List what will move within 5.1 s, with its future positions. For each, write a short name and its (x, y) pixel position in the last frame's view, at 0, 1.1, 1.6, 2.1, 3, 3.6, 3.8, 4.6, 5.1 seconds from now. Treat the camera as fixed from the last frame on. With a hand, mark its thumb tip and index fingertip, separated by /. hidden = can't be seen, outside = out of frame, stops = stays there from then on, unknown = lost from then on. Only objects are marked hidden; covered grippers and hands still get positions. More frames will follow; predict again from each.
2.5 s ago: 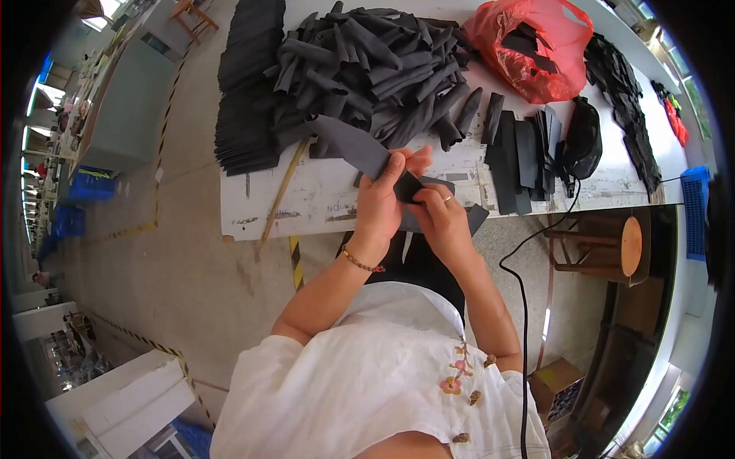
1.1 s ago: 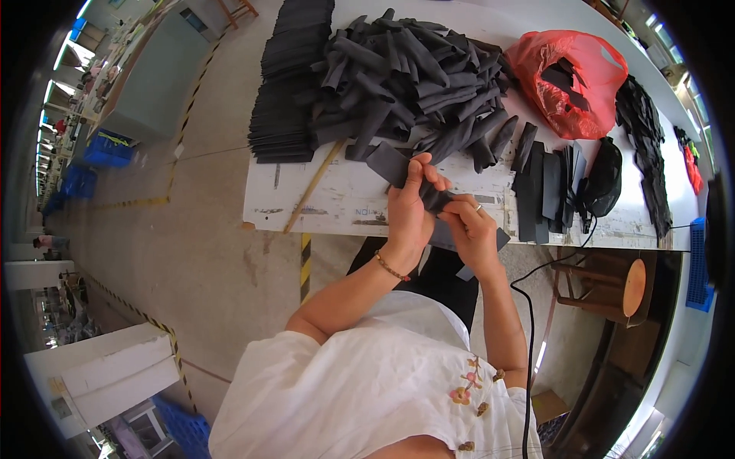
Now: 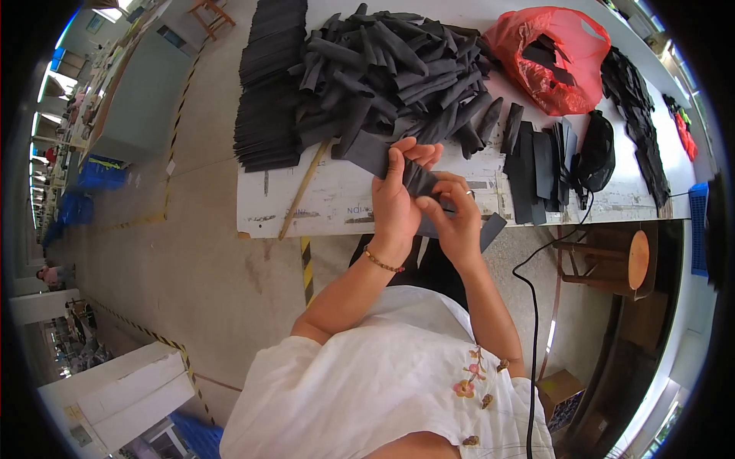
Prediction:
dark gray fabric sleeve: (390, 164) (374, 149) (408, 156) (415, 182) (433, 196) stops
dark gray fabric sleeve: hidden hidden (357, 122) (357, 122) (357, 122) (347, 135) (350, 144) (367, 164) (368, 162)
flat black insert strip: (488, 233) (488, 233) (488, 233) (488, 233) (484, 242) (504, 230) (470, 216) (420, 193) (423, 188)
left hand: (392, 150)/(413, 142) (343, 128)/(363, 117) (369, 147)/(386, 139) (382, 163)/(390, 167) (379, 158)/(372, 159) (355, 130)/(350, 127) (358, 136)/(356, 133) (365, 167)/(362, 161) (380, 159)/(387, 153)
right hand: (423, 198)/(433, 193) (451, 207)/(465, 191) (446, 189)/(440, 176) (452, 186)/(449, 183) (494, 232)/(506, 243) (485, 236)/(500, 232) (459, 230)/(477, 207) (427, 207)/(424, 184) (436, 198)/(431, 180)

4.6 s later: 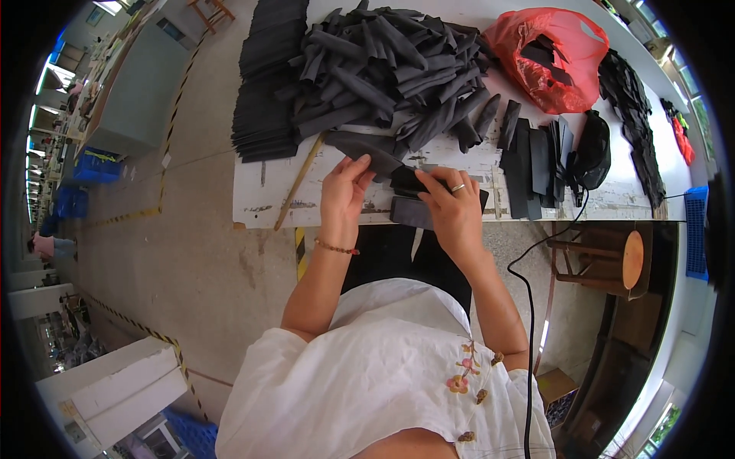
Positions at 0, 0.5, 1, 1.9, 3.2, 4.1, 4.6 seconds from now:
dark gray fabric sleeve: (365, 153) (368, 149) (366, 154) (342, 153) (364, 161) (402, 163) (407, 166)
flat black insert strip: (418, 182) (421, 177) (424, 176) (401, 187) hidden hidden hidden
left hand: (363, 158)/(360, 152) (378, 149)/(385, 143) (381, 150)/(386, 143) (386, 151)/(394, 142) (380, 145)/(397, 136) (365, 143)/(374, 134) (368, 149)/(376, 150)
right hand: (424, 198)/(421, 174) (433, 189)/(428, 170) (438, 194)/(427, 168) (406, 207)/(413, 182) (427, 191)/(429, 182) (437, 179)/(440, 170) (440, 198)/(436, 182)

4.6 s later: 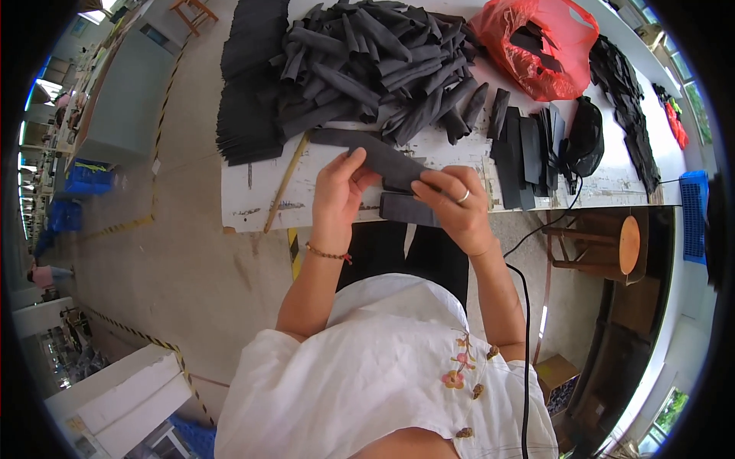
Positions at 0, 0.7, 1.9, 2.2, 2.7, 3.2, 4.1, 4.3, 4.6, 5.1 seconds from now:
dark gray fabric sleeve: (393, 164) (422, 216) (410, 214) stops
dark gray fabric sleeve: (340, 138) (340, 138) (351, 135) (329, 131) (336, 154) (353, 133) (356, 139) (342, 141) (339, 145) (351, 153)
flat black insert strip: hidden hidden (492, 159) (508, 167) (485, 152) (417, 179) (421, 172) (415, 184) (407, 181) (415, 174)
left hand: (354, 148)/(362, 149) (398, 214)/(382, 215) (342, 140)/(339, 136) (329, 136)/(331, 137) (322, 130)/(336, 125) (353, 131)/(362, 121) (369, 143)/(370, 113) (385, 146)/(398, 132) (384, 149)/(400, 140) (367, 136)/(383, 124)
right hand: (430, 195)/(424, 179) (456, 223)/(462, 214) (492, 179)/(502, 176) (514, 179)/(517, 184) (473, 162)/(485, 160) (430, 196)/(430, 170) (417, 190)/(424, 152) (414, 200)/(424, 170) (409, 199)/(419, 177) (421, 194)/(424, 181)

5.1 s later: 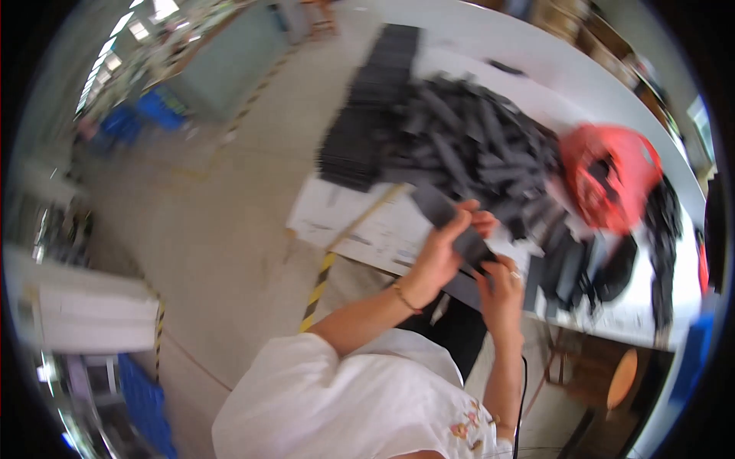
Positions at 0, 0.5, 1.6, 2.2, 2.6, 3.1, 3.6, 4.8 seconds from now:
dark gray fabric sleeve: (448, 220) (368, 249) (426, 213) (483, 216) (496, 221) (505, 234) (489, 234) (509, 271)
left hand: (465, 213)/(478, 208) (460, 205)/(478, 206) (455, 214)/(472, 211) (451, 199)/(473, 193) (443, 201)/(451, 207) (451, 212)/(456, 219) (431, 207)/(438, 211) (448, 222)/(445, 218)
right hand: (481, 276)/(489, 267) (491, 261)/(495, 259) (474, 265)/(481, 261) (495, 245)/(486, 239) (486, 263)/(494, 250) (504, 252)/(495, 251) (502, 252)/(493, 251) (516, 280)/(516, 280)

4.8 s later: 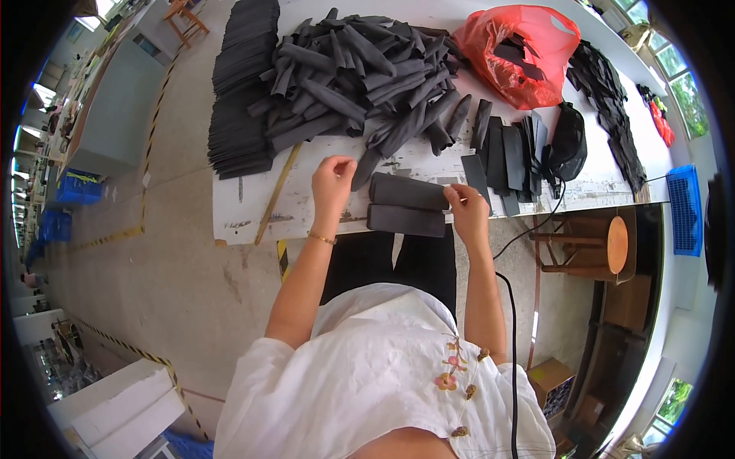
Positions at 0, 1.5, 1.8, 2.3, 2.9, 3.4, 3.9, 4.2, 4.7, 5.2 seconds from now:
dark gray fabric sleeve: (365, 169) (322, 156) (317, 160) (338, 172) (334, 176) (331, 174) (330, 180) (294, 175) (286, 178) (271, 170)
flat black insert strip: hidden (486, 169) (454, 171) (394, 194) (392, 187) (389, 184) (386, 182) (381, 184) (374, 193) (367, 188)
left hand: (353, 163)/(349, 161) (321, 151)/(313, 168) (315, 155)/(319, 163) (332, 174)/(340, 168) (335, 178)/(347, 160) (327, 160)/(345, 156) (334, 162)/(353, 159) (333, 164)/(342, 150) (356, 163)/(366, 157) (349, 160)/(372, 165)
right hand: (451, 189)/(453, 188) (494, 173)/(497, 169) (447, 183)/(462, 177) (400, 210)/(403, 184) (406, 199)/(406, 177) unknown

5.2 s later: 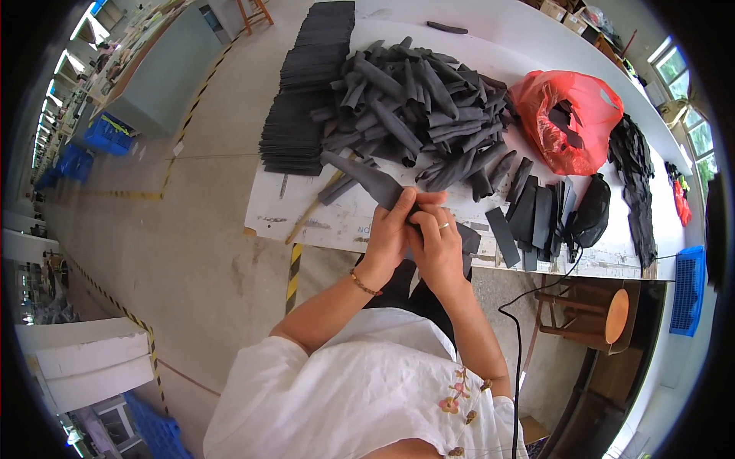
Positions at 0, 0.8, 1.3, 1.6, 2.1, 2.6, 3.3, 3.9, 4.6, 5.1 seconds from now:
dark gray fabric sleeve: (370, 180) (377, 183) (395, 195) (394, 195) (394, 194) (393, 193) (384, 185) (418, 206) (454, 225) (438, 230)
left hand: (408, 188)/(426, 198) (406, 190)/(420, 195) (395, 171)/(414, 171) (406, 182)/(425, 183) (409, 187)/(429, 188) (408, 186)/(428, 188) (387, 163)/(414, 155) (386, 179)/(400, 181) (339, 171)/(341, 167) (337, 165)/(334, 164)
right hand: (410, 231)/(417, 218) (425, 242)/(432, 230) (445, 239)/(453, 233) (438, 235)/(443, 230) (435, 233)/(440, 229) (432, 232)/(435, 228) (429, 217)/(436, 222) (450, 236)/(457, 226) (489, 237)/(487, 234) (499, 236)/(510, 230)

